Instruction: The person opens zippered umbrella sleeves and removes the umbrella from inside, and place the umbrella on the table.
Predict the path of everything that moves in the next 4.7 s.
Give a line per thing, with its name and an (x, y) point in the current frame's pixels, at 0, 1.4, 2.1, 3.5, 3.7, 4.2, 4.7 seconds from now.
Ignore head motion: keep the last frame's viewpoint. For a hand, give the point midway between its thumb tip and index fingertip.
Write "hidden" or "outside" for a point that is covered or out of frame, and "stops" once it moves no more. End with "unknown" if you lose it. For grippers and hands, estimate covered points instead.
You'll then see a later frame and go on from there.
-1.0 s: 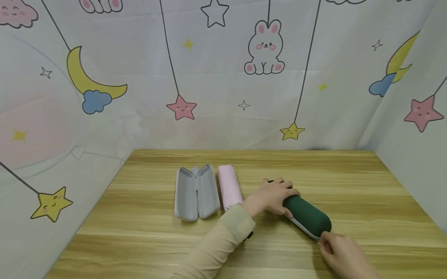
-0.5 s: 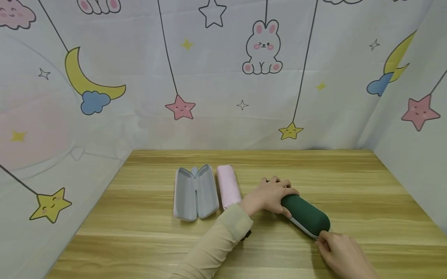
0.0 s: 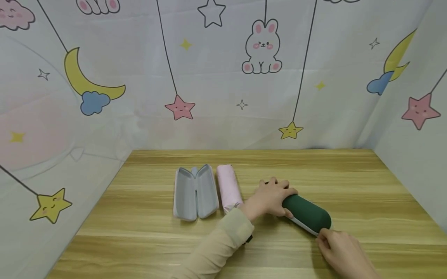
left hand: (291, 203) (282, 200) stops
right hand: (313, 240) (306, 235) (302, 234) (289, 226) (289, 226) (283, 223) (281, 222)

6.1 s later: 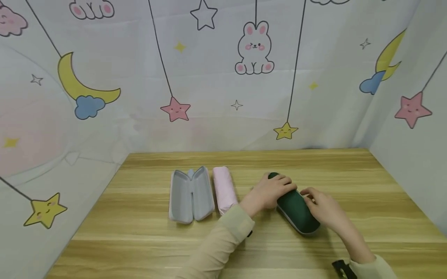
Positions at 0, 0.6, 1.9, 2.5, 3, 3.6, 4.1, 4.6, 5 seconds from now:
dark green zippered umbrella case: (293, 205) (293, 202) (292, 202) (290, 201) (285, 204) (280, 205) stops
left hand: (282, 193) (285, 192) (284, 196) (277, 194) (270, 196) (263, 202) (259, 208) stops
right hand: (297, 194) (301, 196) (299, 198) (297, 194) (288, 196) (284, 200) stops

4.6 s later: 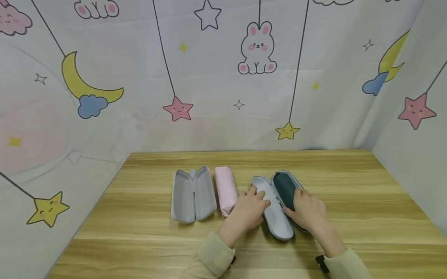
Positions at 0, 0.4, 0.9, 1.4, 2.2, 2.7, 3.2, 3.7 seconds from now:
dark green folded umbrella: (293, 201) (294, 201) (291, 199) (299, 194) (315, 192) (317, 195) stops
right hand: (285, 199) (286, 199) (285, 199) (292, 190) (309, 189) stops

